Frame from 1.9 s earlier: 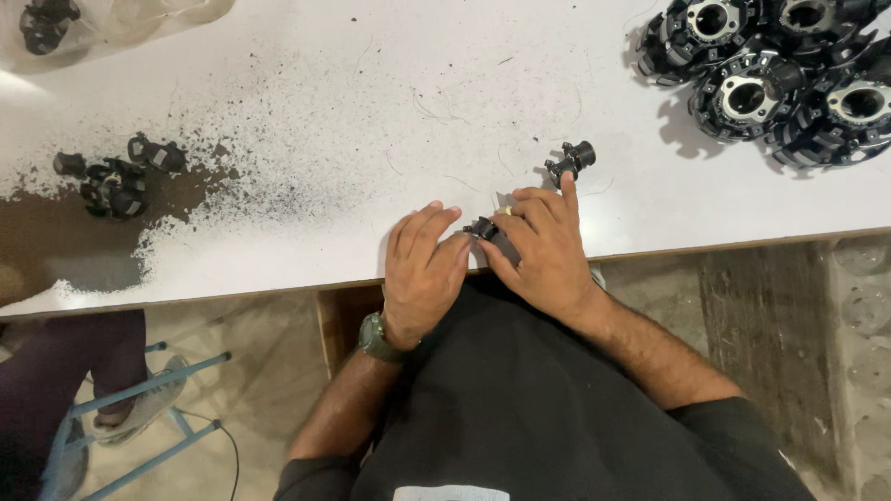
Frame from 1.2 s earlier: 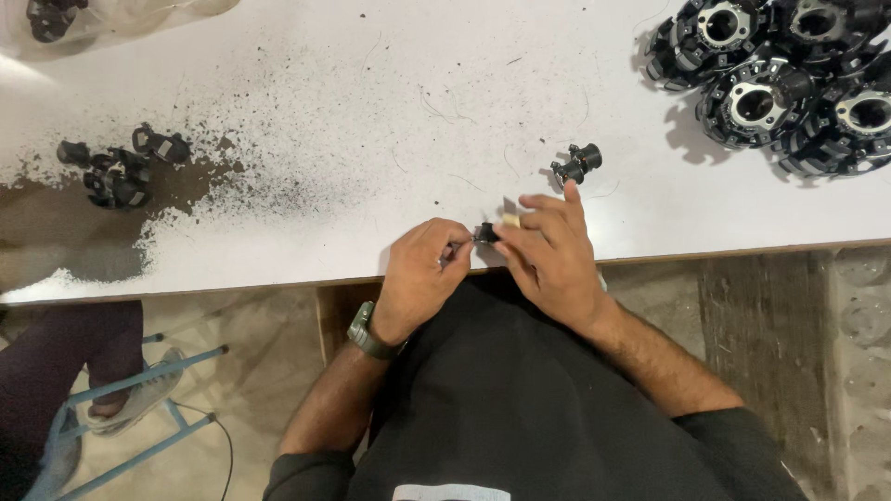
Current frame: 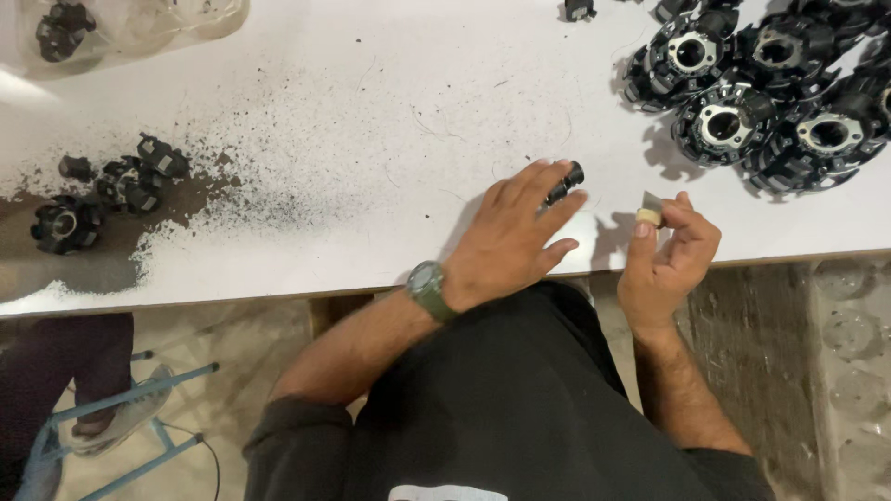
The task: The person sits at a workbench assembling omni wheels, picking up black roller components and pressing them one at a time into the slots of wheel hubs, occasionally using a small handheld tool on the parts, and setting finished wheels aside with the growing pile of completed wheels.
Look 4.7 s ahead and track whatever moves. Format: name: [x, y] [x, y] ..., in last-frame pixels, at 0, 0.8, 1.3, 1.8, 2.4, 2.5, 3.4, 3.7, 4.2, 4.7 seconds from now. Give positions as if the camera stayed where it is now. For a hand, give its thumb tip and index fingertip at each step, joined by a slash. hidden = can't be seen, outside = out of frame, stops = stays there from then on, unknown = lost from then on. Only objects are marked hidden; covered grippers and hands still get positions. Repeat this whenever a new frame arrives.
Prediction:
small blade with taped handle: [649, 212] [588, 170] [424, 284] [489, 235] [490, 236] [495, 236] [534, 221] [489, 218] [500, 227] [516, 241]
small black roller: [75, 168] [75, 168] [75, 168] hidden hidden hidden [438, 213] [469, 254] [489, 247] [484, 247]
black slotted wheel hub: [129, 185] [129, 185] [129, 185] [154, 181] [256, 162] [272, 159] stops
black slotted wheel hub: [67, 224] [67, 224] [67, 224] [86, 212] [199, 159] stops
left hand: [567, 246]/[576, 197] [458, 71]/[443, 30] [350, 314]/[357, 274] [170, 122]/[116, 115] [354, 112]/[306, 75] [387, 117]/[348, 83] [448, 219]/[435, 200] [458, 254]/[468, 230] [467, 255]/[482, 235] [471, 264]/[467, 251]
right hand: [642, 223]/[668, 209] [591, 183]/[599, 174] [432, 285]/[428, 276] [497, 244]/[488, 244] [498, 244]/[492, 247] [502, 243]/[498, 246] [540, 237]/[535, 229] [483, 274]/[485, 233] [485, 264]/[499, 242] [505, 261]/[507, 252]

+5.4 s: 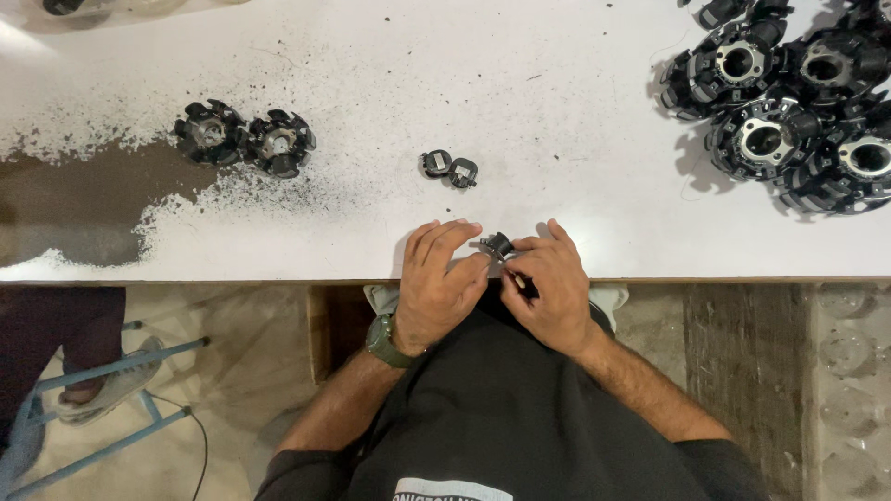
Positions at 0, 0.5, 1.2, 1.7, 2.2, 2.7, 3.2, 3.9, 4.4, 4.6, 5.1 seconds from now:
small blade with taped handle: [512, 273] [511, 274] [521, 244] [528, 221] [511, 227] [501, 228] [508, 227] [506, 271] [511, 277] [516, 266] [553, 216]
small black roller: [498, 246] [497, 247] [495, 248] [495, 245] [496, 245] [493, 253] [494, 252] [500, 247] [499, 247] [505, 239] [612, 169]
left hand: [482, 266]/[482, 260] [483, 261]/[482, 252] [479, 261]/[481, 255] [468, 243]/[464, 225] [471, 250]/[469, 245] [471, 253]/[473, 247] [477, 248]/[475, 247] [481, 254]/[479, 250] [480, 254]/[481, 249] [487, 248]/[483, 246] [485, 191]/[466, 174]
right hand: [507, 272]/[513, 263] [505, 273]/[509, 267] [504, 272]/[505, 269] [518, 258]/[518, 237] [494, 266]/[507, 240] [493, 274]/[498, 241] [494, 272]/[503, 240] [504, 277]/[512, 264] [504, 273]/[506, 264] [513, 258]/[511, 247] [559, 238]/[551, 224]

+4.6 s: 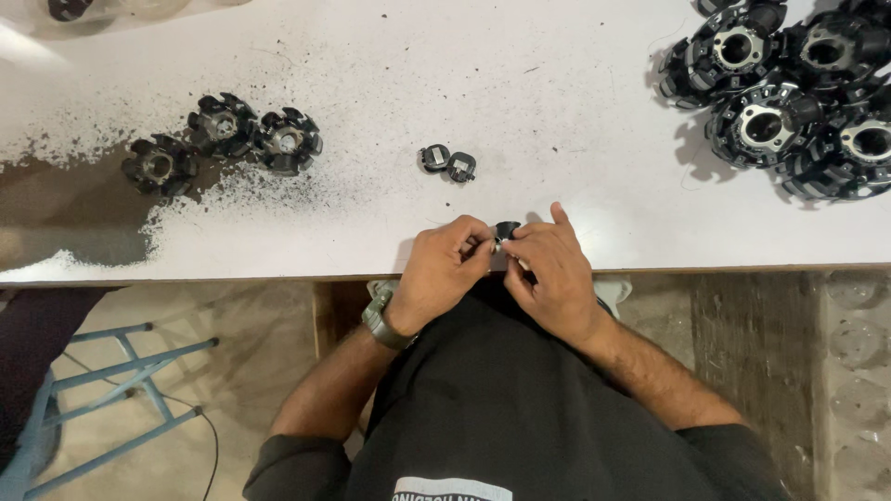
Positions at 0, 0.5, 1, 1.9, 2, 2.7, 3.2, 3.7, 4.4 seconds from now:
small blade with taped handle: [518, 260] [554, 209] [526, 214] [515, 259] [518, 263] [519, 269] [520, 275] [524, 261] [531, 241]
small black roller: [505, 232] [611, 160] stops
small black roller: [461, 166] [479, 171] [512, 239] [504, 237] [505, 238] [504, 238] [503, 239] [500, 240] [507, 241]
left hand: [489, 242]/[485, 241] [486, 186]/[466, 169] [495, 250]/[500, 238] [490, 258]/[487, 245] [489, 259]/[488, 246] [493, 261]/[492, 257] [483, 255]/[484, 249] [483, 255]/[485, 247] [477, 245]/[482, 238]
right hand: [515, 253]/[513, 241] [560, 232]/[552, 217] [513, 257]/[521, 229] [516, 267]/[523, 253] [515, 265]/[517, 255] [512, 266]/[516, 257] [513, 268]/[517, 263] [512, 265]/[509, 263] [518, 255]/[519, 229]

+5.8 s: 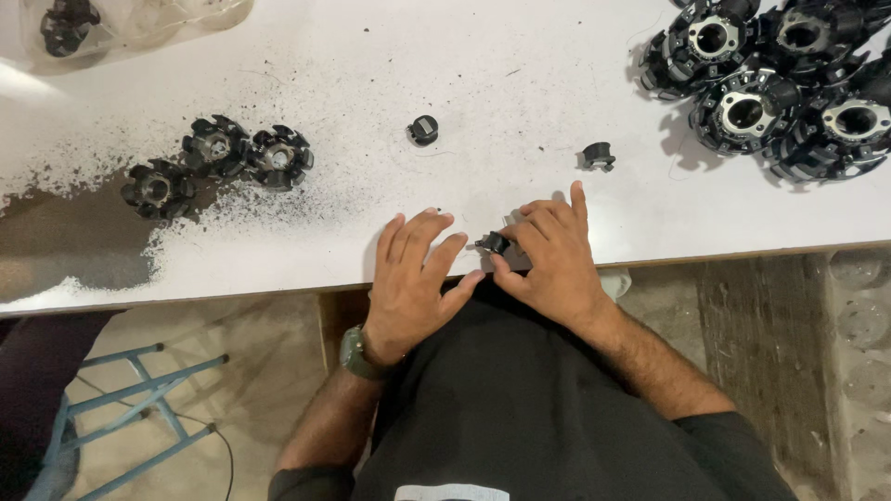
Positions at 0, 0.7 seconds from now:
left hand: [469, 276]/[457, 246] [471, 249]/[469, 244]

